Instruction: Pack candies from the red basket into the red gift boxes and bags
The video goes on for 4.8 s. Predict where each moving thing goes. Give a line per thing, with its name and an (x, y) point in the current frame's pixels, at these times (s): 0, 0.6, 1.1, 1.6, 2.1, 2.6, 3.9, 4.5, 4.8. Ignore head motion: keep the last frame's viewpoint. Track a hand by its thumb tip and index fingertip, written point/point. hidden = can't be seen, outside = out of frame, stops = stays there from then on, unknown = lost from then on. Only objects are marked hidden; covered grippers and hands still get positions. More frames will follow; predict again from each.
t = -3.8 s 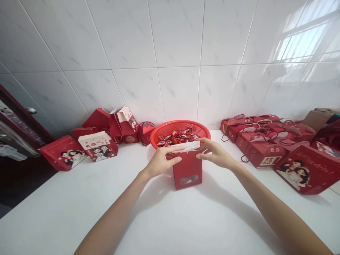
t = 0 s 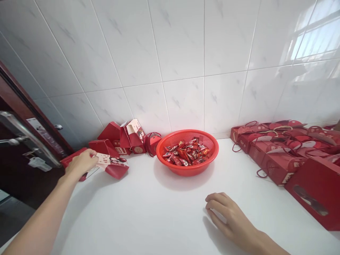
cream-topped red gift box with cartoon couple: (110, 165) (176, 202) (187, 201) (190, 197) stops
left hand: (98, 158)/(97, 156) (157, 176)/(165, 180) (181, 182)/(188, 182) (182, 183)/(188, 186) (190, 149)/(193, 150) (198, 144)/(199, 146) (200, 146)/(201, 150) (205, 139)/(208, 139) (191, 155)/(196, 157)
right hand: (212, 209)/(207, 214) (197, 190)/(192, 177) (189, 176)/(184, 180) (202, 175)/(198, 177) (217, 146)/(214, 149) (218, 145)/(214, 149) (214, 138)/(215, 138) (210, 141)/(210, 141) (213, 139)/(213, 140)

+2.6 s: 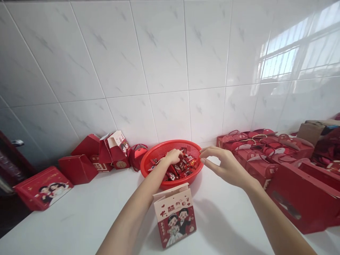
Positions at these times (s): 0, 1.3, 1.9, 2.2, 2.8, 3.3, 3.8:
left hand: (186, 156)/(187, 157) (188, 158)/(189, 162) (192, 151)/(195, 150) (179, 168)/(185, 169) (182, 168)/(188, 168) (179, 156)/(185, 153) (186, 162)/(192, 160)
right hand: (202, 158)/(199, 162) (200, 150)/(201, 150) (196, 153)/(196, 152) (198, 151)/(200, 151) (200, 151)/(201, 148) stops

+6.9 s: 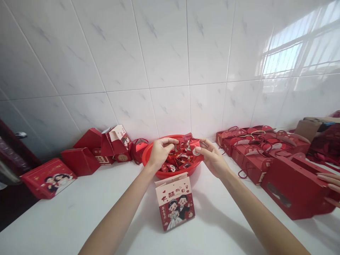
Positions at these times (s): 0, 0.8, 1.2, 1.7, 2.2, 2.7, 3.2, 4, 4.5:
cream-topped red gift box with cartoon couple: (175, 203) (175, 203) (176, 202) (177, 204) (176, 203) (176, 203) (169, 199) (168, 204) (169, 205)
handful of red wrapped candies: (190, 147) (170, 156) (178, 161) (172, 167) (169, 175) hidden hidden hidden hidden
left hand: (174, 147)/(179, 143) (162, 172)/(163, 165) (165, 182)/(170, 181) (170, 193)/(170, 175) (170, 193)/(171, 176) (170, 191)/(170, 175) (161, 184)/(154, 166) (160, 186)/(159, 181) (159, 183)/(164, 185)
right hand: (195, 149)/(196, 144) (176, 158)/(178, 149) (180, 164)/(182, 154) (174, 175)/(173, 163) (170, 179)/(169, 175) (178, 174)/(176, 177) (179, 172)/(176, 163) (173, 179)/(180, 184) (177, 185)/(184, 187)

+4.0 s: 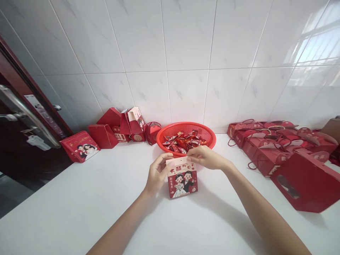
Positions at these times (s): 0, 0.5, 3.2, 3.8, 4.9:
cream-topped red gift box with cartoon couple: (182, 177) (183, 177) hidden (337, 161) (337, 161)
red gift box with couple and gold lettering: (81, 147) (81, 147) (76, 136) (183, 178) (183, 186)
left hand: (174, 162)/(173, 159) (173, 160)/(176, 163) (53, 133)/(54, 136) (175, 159)/(177, 166) (178, 161)/(180, 161)
right hand: (186, 158)/(191, 164) (191, 163)/(195, 166) (212, 182)/(210, 185) (201, 178)/(192, 163) (191, 179)/(185, 174)

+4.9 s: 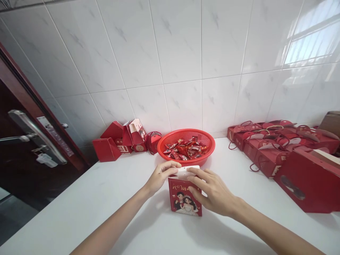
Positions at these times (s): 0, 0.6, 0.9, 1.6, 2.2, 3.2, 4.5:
left hand: (178, 168)/(180, 169) (177, 152)/(179, 152) (178, 143)/(178, 142) (189, 137)/(189, 134) (176, 149)/(177, 143) (185, 140)/(185, 137) (186, 135)/(186, 133)
right hand: (192, 185)/(186, 181) (195, 128)/(194, 131) (192, 136)/(191, 136) (191, 133)/(191, 135) (196, 133)/(198, 135) (193, 133)/(196, 136) (190, 135)/(192, 137)

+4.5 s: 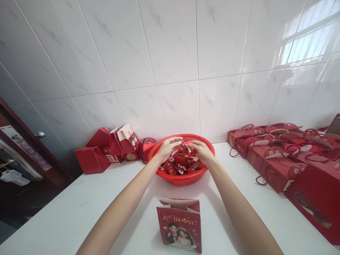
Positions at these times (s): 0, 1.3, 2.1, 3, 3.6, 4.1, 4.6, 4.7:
left hand: (182, 143)/(182, 140) (177, 153)/(176, 145) (172, 149)/(175, 151) (177, 159)/(176, 155) (168, 170)/(165, 169) (177, 174)/(173, 173) (181, 160)/(180, 161) (180, 159)/(180, 159)

